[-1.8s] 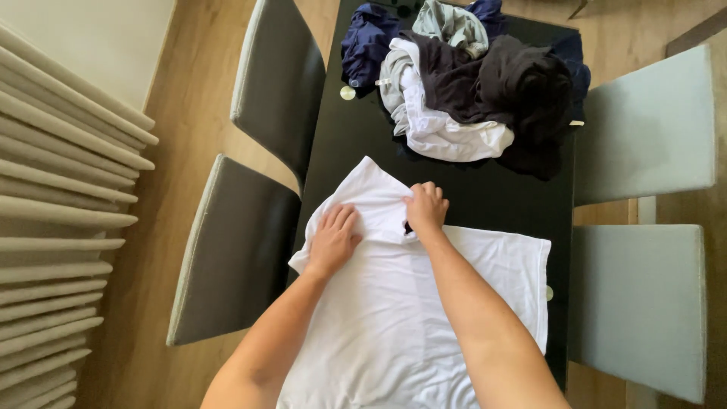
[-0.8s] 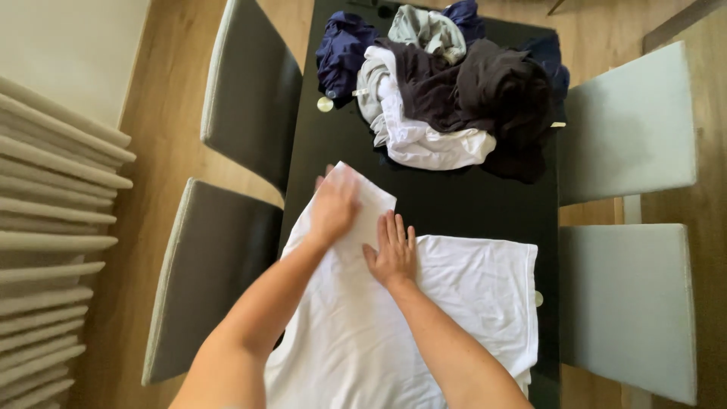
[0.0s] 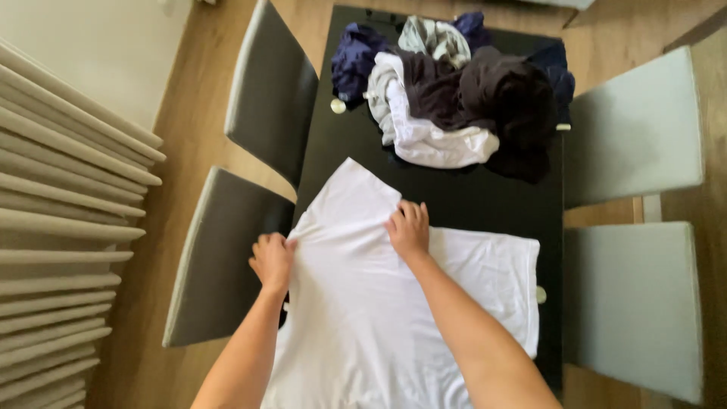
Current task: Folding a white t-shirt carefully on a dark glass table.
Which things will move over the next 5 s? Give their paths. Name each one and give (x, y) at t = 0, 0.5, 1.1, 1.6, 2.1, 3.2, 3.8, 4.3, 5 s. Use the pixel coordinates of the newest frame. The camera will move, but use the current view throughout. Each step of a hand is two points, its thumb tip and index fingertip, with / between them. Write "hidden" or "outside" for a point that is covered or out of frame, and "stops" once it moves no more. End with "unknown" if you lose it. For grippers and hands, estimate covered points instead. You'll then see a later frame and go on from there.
white t-shirt: (390, 312) (404, 314) (412, 313) (418, 318) (413, 326) (419, 322) (420, 327) (422, 324) (415, 338)
left hand: (296, 241)/(286, 240) (402, 239)/(403, 224) (436, 268)/(426, 234) (436, 267)/(427, 233) (485, 361)/(491, 332) (541, 375)/(543, 366) (521, 378)/(532, 379) (531, 389)/(544, 376) outside/(539, 400)
right hand: (385, 221)/(393, 218) (457, 269)/(461, 255) (512, 271)/(534, 248) (522, 330)/(539, 308) (529, 401)/(535, 406) outside outside outside outside

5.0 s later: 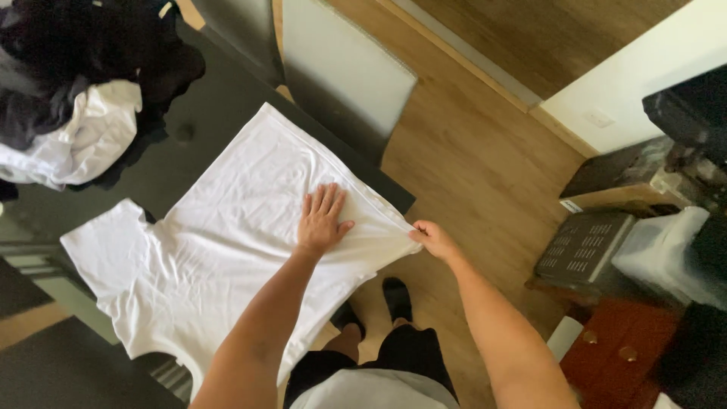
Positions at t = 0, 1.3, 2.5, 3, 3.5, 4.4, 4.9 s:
white t-shirt: (233, 264) (253, 277) (236, 284) (242, 273) (247, 261) stops
left hand: (352, 223)/(340, 191) (309, 334)/(298, 332) outside (225, 293)/(208, 293) (205, 252)/(182, 254) (188, 242)/(172, 244) (176, 205)/(180, 204)
right hand: (408, 233)/(409, 236) (360, 239)/(354, 231) (265, 296)/(240, 267) (257, 214)/(245, 205) (262, 123)/(262, 113) (245, 133)/(230, 123) (270, 105)/(273, 103)

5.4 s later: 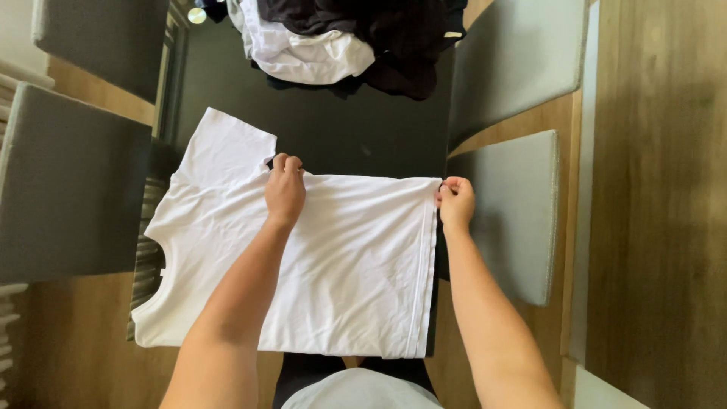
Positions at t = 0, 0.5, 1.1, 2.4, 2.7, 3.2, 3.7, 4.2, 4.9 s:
white t-shirt: (290, 259) (284, 262) (285, 262) (285, 259) (272, 268) (258, 258) (227, 258) (243, 263) (261, 267)
left hand: (303, 171)/(302, 168) (355, 218)/(353, 194) (359, 222)/(348, 189) (354, 227)/(345, 191) (234, 193)/(218, 178) (166, 197)/(156, 191) (168, 193)/(165, 181) (212, 189)/(205, 156) (241, 214)/(228, 177)
right hand: (441, 187)/(444, 185) (436, 222)/(443, 225) (434, 209)/(438, 216) (379, 210)/(393, 180) (297, 212)/(299, 186) (186, 137)/(171, 129) (166, 148)/(156, 136) (241, 197)/(240, 164) (313, 256)/(329, 230)

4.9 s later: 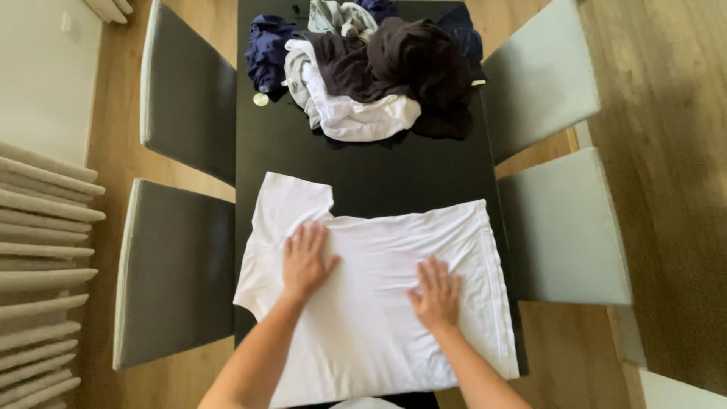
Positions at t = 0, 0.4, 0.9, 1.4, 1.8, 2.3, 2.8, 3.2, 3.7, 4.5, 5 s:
white t-shirt: (366, 307) (373, 314) (372, 315) (369, 309) (371, 312) (381, 323) (368, 316) (370, 322) (369, 316) (370, 300) (382, 307)
left hand: (340, 261)/(325, 228) (403, 322)/(393, 291) (415, 346)/(400, 313) (450, 383)/(446, 360) (463, 398)/(463, 389) (421, 404)/(419, 398) (267, 393)/(262, 390) (277, 387)/(259, 387) (299, 294)/(288, 278) (340, 223)/(340, 214) (335, 230)/(334, 225)
right hand: (407, 289)/(420, 262) (438, 341)/(451, 312) (510, 362)/(521, 358) (507, 375)/(510, 368) (501, 377)/(505, 381) (492, 385)/(499, 381) (397, 354)/(402, 313) (398, 351)/(401, 315) (431, 275)/(435, 251) (469, 217)/(474, 212) (503, 216)/(504, 214)

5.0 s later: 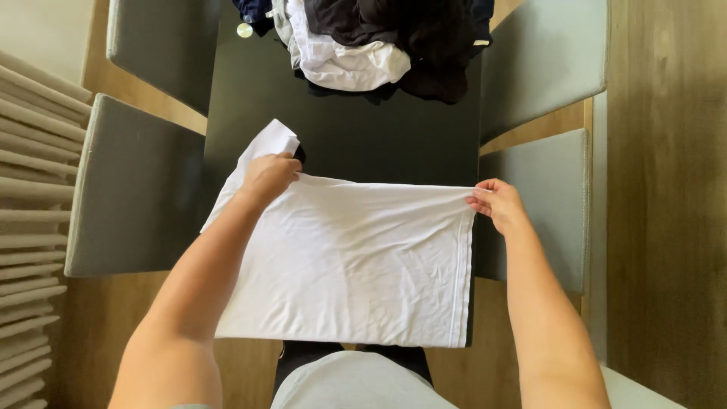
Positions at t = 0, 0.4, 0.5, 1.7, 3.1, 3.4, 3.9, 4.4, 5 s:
white t-shirt: (335, 259) (338, 279) (336, 283) (317, 290) (311, 298) (307, 297) (308, 291) (305, 289) (313, 283)
left hand: (297, 176)/(297, 171) (284, 238)/(284, 236) (283, 247)/(282, 246) (267, 260)/(255, 250) (242, 287)/(245, 289) (220, 249)/(206, 245) (221, 240)/(221, 223) (218, 238)/(198, 215) (224, 247)/(226, 233)
right hand: (476, 189)/(477, 187) (474, 246)/(475, 242) (471, 254)/(472, 251) (315, 242)/(317, 226) (250, 266)/(238, 248) (242, 264)/(231, 240) (241, 262)/(232, 237) (242, 266)/(232, 235) (345, 235)/(346, 225)

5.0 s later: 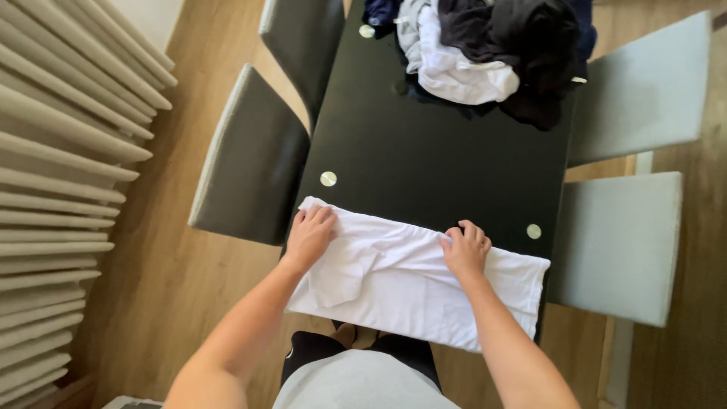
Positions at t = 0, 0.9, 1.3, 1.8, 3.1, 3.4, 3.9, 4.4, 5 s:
white t-shirt: (409, 277) (414, 270) (425, 276) (430, 279) (419, 279) (418, 279) (428, 275) stops
left hand: (330, 229)/(334, 216) (395, 256)/(399, 243) (392, 243)/(393, 243) (390, 258)/(387, 258) (481, 270)/(483, 256) (482, 274)/(490, 246) (489, 279)/(492, 241) (488, 277)/(491, 239) (531, 311)/(549, 274)
right hand: (441, 237)/(443, 228) (503, 291)/(510, 278) (545, 292)/(547, 290) (551, 308)/(550, 308) (547, 254)/(548, 263) (552, 258)/(557, 263) (538, 306)/(545, 302) (547, 317)/(550, 318) (541, 315)/(546, 317)

